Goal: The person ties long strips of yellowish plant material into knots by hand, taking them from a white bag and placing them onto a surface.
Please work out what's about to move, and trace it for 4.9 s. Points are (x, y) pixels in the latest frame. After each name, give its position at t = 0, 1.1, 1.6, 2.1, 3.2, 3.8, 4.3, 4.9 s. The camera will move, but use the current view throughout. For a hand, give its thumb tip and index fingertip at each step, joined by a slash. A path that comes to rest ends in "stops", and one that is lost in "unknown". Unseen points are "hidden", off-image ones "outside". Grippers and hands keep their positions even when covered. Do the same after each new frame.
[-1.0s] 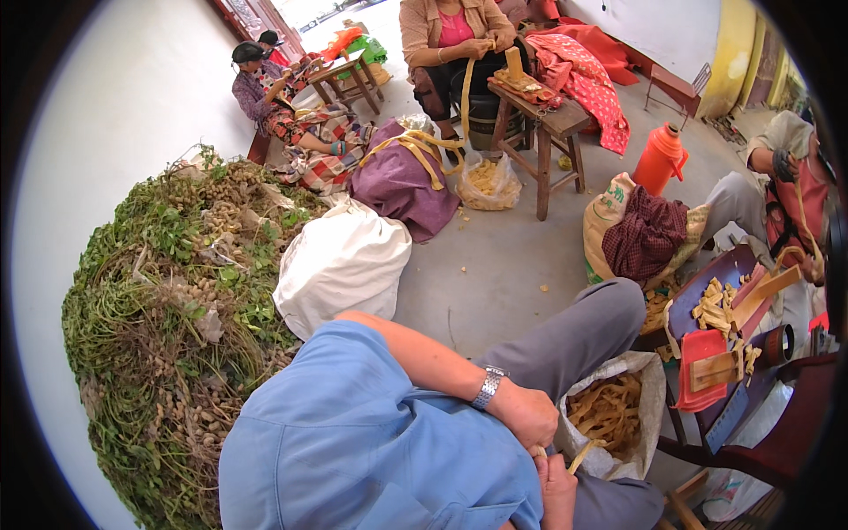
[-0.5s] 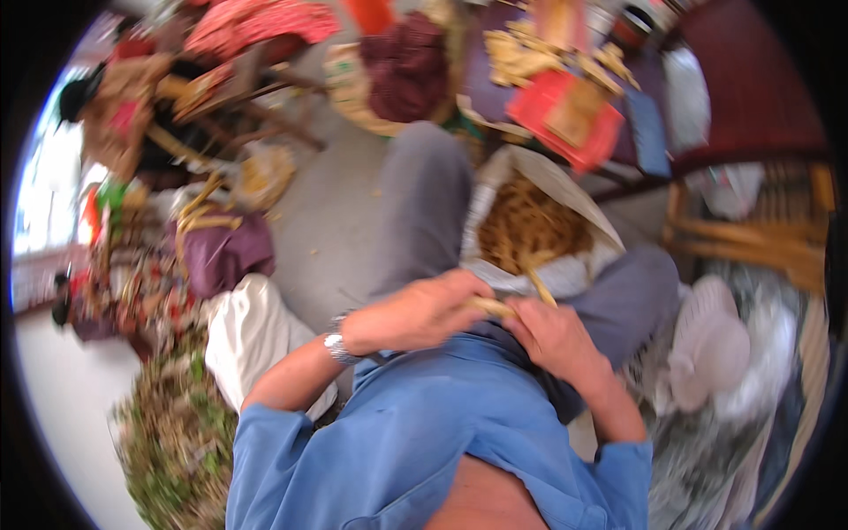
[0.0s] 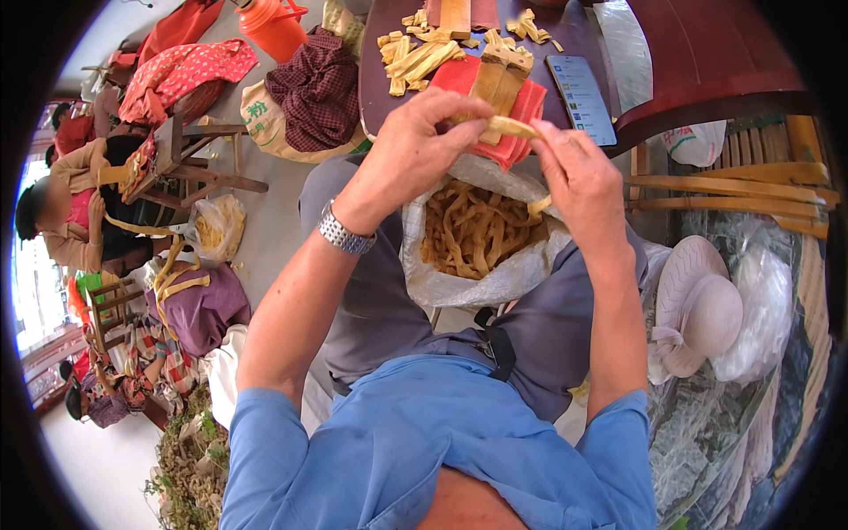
long yellowish strip: (510, 127) (457, 259) (435, 271) (418, 268) (449, 270) (489, 207) (524, 132) (507, 105)
left hand: (477, 128)/(480, 113) (471, 306)/(475, 313) (401, 262)/(419, 269) (386, 246)/(413, 239) (427, 279)/(426, 269) (433, 207)/(441, 196) (480, 116)/(478, 112) (479, 100)/(475, 99)
right hand: (538, 149)/(539, 125) (454, 269)/(451, 262) (450, 275)/(451, 274) (418, 281)/(417, 298) (450, 272)/(455, 274) (478, 210)/(481, 208) (516, 138)/(524, 136) (506, 113)/(514, 104)

